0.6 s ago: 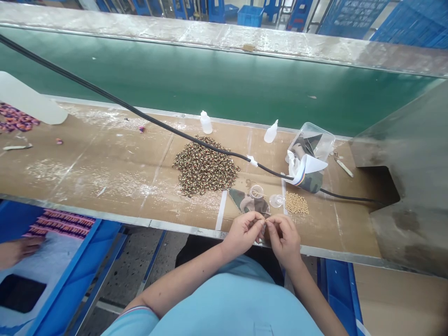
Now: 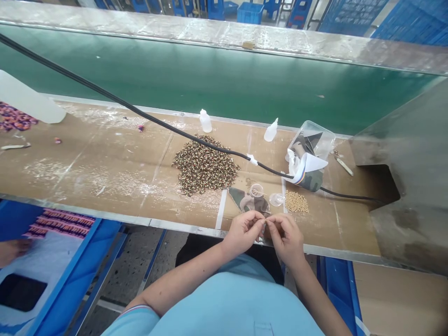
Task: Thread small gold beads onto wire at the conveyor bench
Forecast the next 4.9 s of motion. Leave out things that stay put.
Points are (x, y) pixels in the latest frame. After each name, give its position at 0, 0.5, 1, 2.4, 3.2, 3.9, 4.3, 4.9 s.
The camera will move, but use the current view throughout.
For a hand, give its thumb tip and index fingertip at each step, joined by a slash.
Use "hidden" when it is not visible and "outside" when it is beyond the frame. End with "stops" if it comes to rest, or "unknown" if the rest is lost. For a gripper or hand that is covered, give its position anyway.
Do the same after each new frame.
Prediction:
small gold bead: hidden hidden hidden hidden (283, 200) (265, 218) (263, 219) (262, 221)
left hand: (266, 221)/(264, 226) (263, 222)/(267, 229) (263, 223)/(267, 231) (264, 223)/(259, 221) (263, 221)/(259, 219) (261, 220)/(256, 217) stops
right hand: (271, 222)/(268, 224) (272, 224)/(268, 225) (271, 224)/(268, 226) (285, 200)/(285, 203) (286, 201)/(286, 203) (269, 217)/(267, 222) (266, 219)/(264, 224) (265, 220)/(263, 226)

